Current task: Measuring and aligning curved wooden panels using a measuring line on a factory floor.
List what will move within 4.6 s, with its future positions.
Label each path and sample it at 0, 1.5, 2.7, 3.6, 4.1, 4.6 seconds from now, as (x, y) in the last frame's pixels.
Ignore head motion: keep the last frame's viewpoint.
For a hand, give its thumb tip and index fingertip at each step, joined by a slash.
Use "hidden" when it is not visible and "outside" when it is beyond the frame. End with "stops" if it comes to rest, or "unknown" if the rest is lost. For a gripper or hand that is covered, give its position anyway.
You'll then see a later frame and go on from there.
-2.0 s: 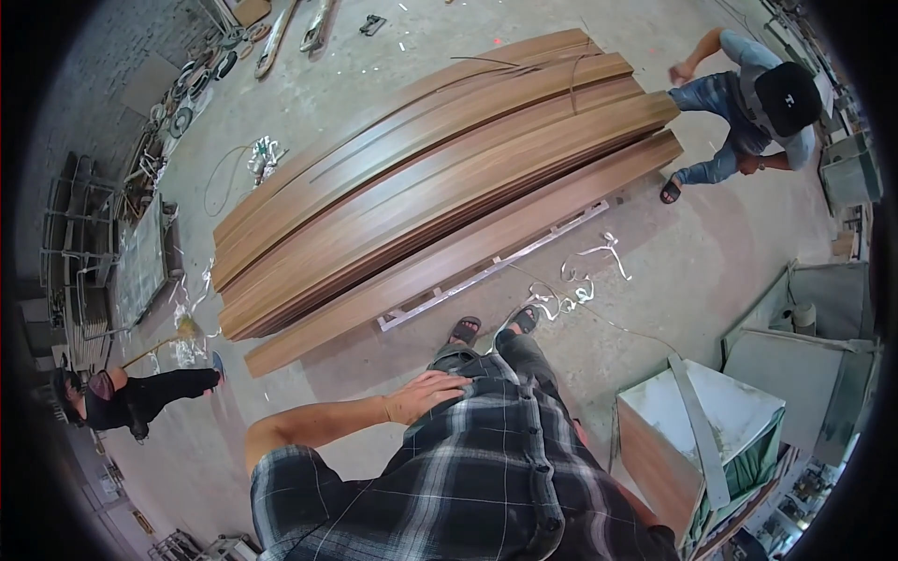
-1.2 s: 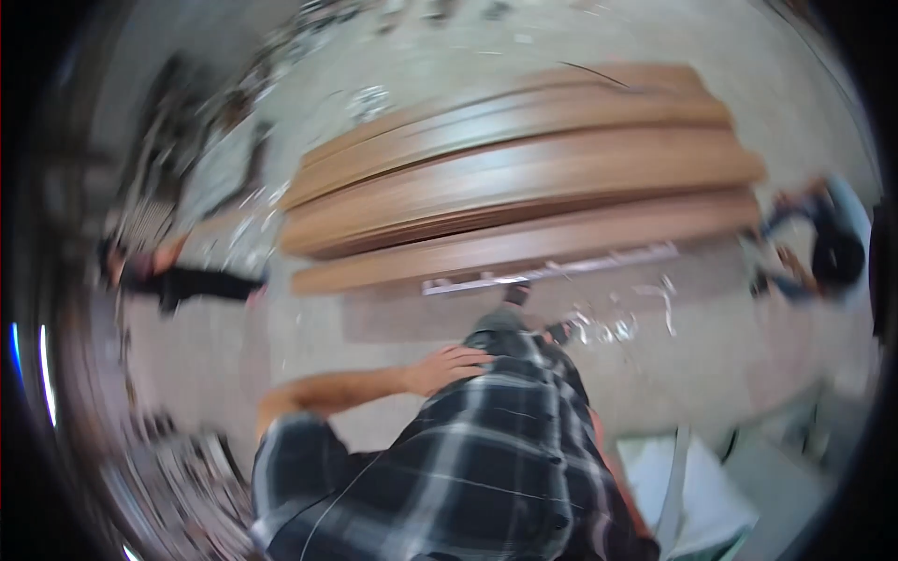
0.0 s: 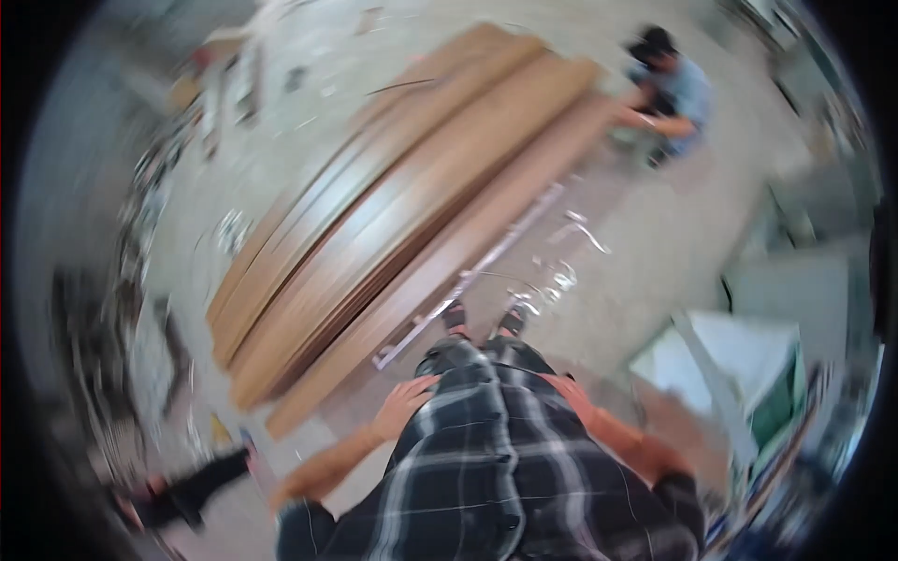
left hand: (429, 418)/(434, 393) (211, 513)/(296, 559) outside (426, 316)/(421, 326) (403, 346)/(404, 355) (416, 335)/(417, 343)
right hand: (550, 403)/(544, 375) (537, 417)/(535, 382) (532, 419)/(531, 384) (535, 428)/(532, 398) (538, 425)/(532, 397) (540, 415)/(533, 394)

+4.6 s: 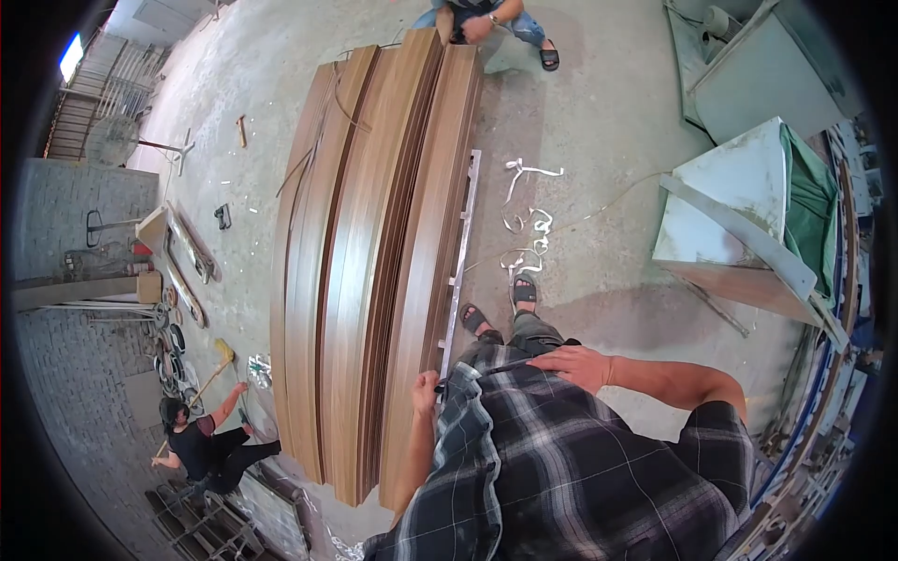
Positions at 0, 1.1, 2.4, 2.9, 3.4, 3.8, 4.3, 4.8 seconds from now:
left hand: (430, 370)/(435, 376) (437, 372)/(441, 373) (440, 369)/(444, 369) (444, 333)/(450, 340) (461, 254)/(463, 266) (459, 127)/(464, 136) (472, 152)/(479, 166) (490, 123)/(496, 134)
right hand: (560, 384)/(542, 369) (554, 378)/(530, 362) (559, 375)/(535, 353) (620, 339)/(616, 299) (592, 239)/(596, 239) (613, 114)/(615, 114) (602, 92)/(603, 98) (561, 32)/(562, 37)

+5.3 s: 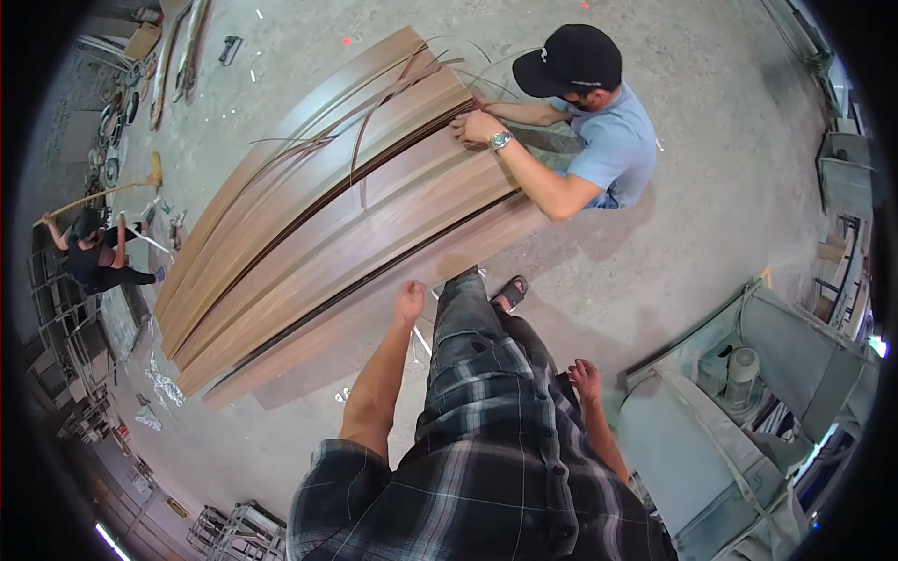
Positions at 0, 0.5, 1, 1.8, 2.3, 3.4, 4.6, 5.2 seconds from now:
left hand: (420, 282)/(418, 284) (420, 230)/(378, 229) stops
right hand: (579, 360)/(574, 360) (550, 351)/(552, 343) (555, 335)/(556, 327) (552, 327)/(552, 318) stops

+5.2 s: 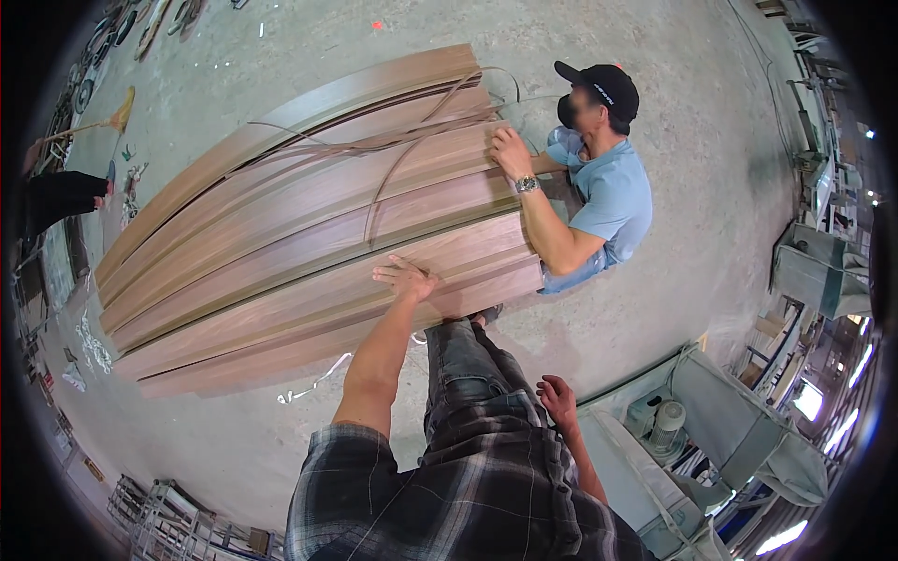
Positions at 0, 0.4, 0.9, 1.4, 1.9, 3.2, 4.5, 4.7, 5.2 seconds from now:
brown edge-banding strip: (407, 149) (407, 149) (407, 149) (407, 149) (407, 149) (409, 144) (413, 331) (440, 352) (426, 386)
right hand: (542, 389)/(544, 378) (547, 387)/(547, 377) (553, 388)/(554, 380) (560, 409)/(558, 407) (555, 388)/(552, 383) (579, 390)/(579, 383) (471, 340)/(464, 314) (450, 363)/(434, 353) (444, 391)/(440, 386)

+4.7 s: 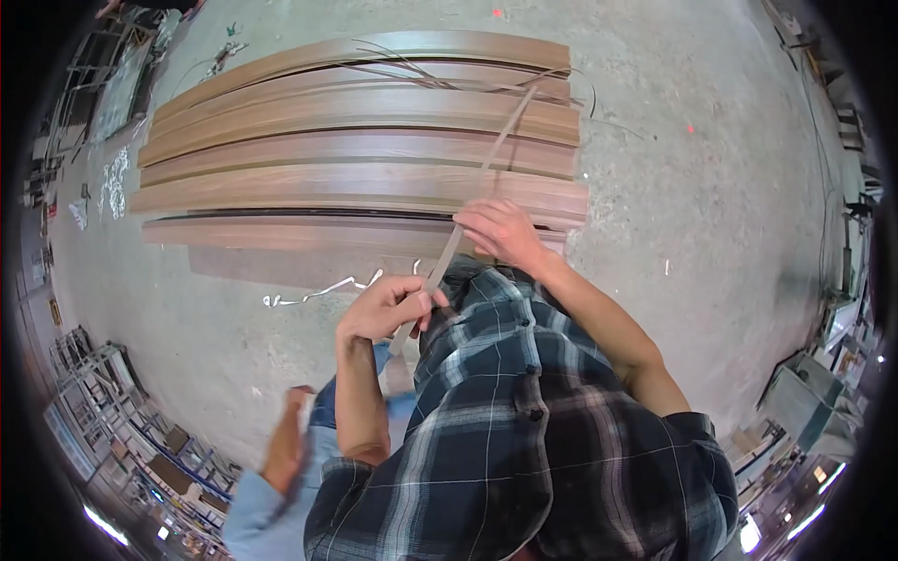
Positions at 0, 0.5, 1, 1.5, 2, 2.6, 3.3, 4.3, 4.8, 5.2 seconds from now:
brown edge-banding strip: (477, 182) (440, 239) (408, 260) (393, 301) (410, 299) (407, 290) (414, 270) (319, 322) (324, 303) (344, 276)
left hand: (431, 296)/(442, 307) (377, 262)/(375, 250) (351, 263)/(364, 260) (241, 378)/(272, 351) (233, 373)/(252, 352) (225, 335)/(225, 328) (219, 321)/(220, 313) (181, 349)/(186, 337) (212, 342)/(219, 330) (224, 326)/(234, 310)
right hand: (470, 235)/(461, 214) (456, 246)/(454, 243) (466, 261)/(462, 254) (522, 234)/(503, 226) (543, 229)/(525, 222) (574, 237)/(580, 232) (603, 236)/(608, 238) (498, 260)/(499, 263) (579, 212)/(591, 224) (571, 218)/(564, 214)

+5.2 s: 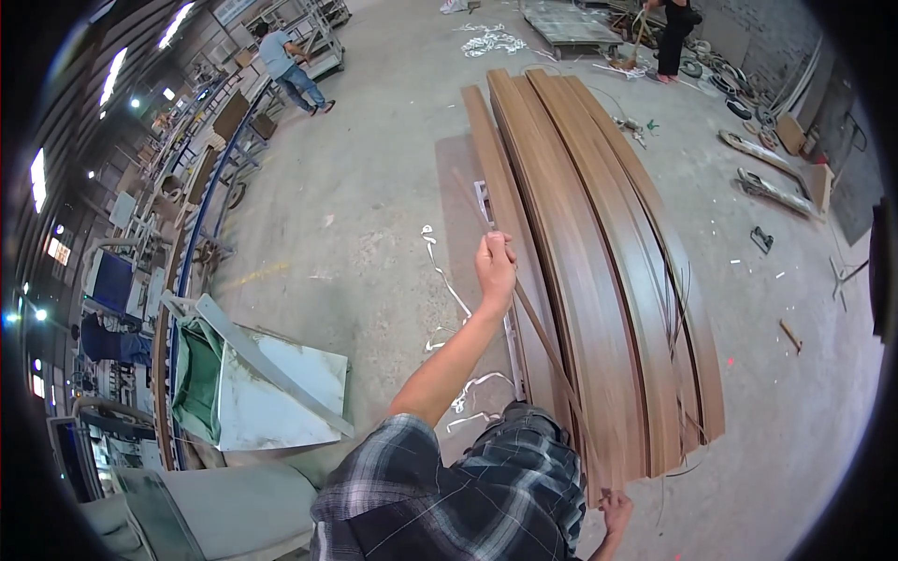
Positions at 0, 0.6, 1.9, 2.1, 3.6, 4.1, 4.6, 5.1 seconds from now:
brown edge-banding strip: (542, 337) (551, 350) (554, 341) (553, 338) (589, 380) (601, 418) (612, 408) (614, 407)
left hand: (496, 233)/(510, 241) (520, 250)/(531, 257) (540, 257)/(532, 231) (533, 251)/(523, 224) (509, 265)/(518, 270) (582, 276)/(590, 284) (607, 277)/(612, 287) (606, 283)/(612, 288)
right hand: (608, 495)/(609, 489) (576, 484)/(574, 483) (577, 494)/(577, 494) (578, 493)/(578, 493) (563, 484)/(568, 481) (555, 492)/(554, 491) (556, 488)/(554, 487) (557, 485)/(554, 483)

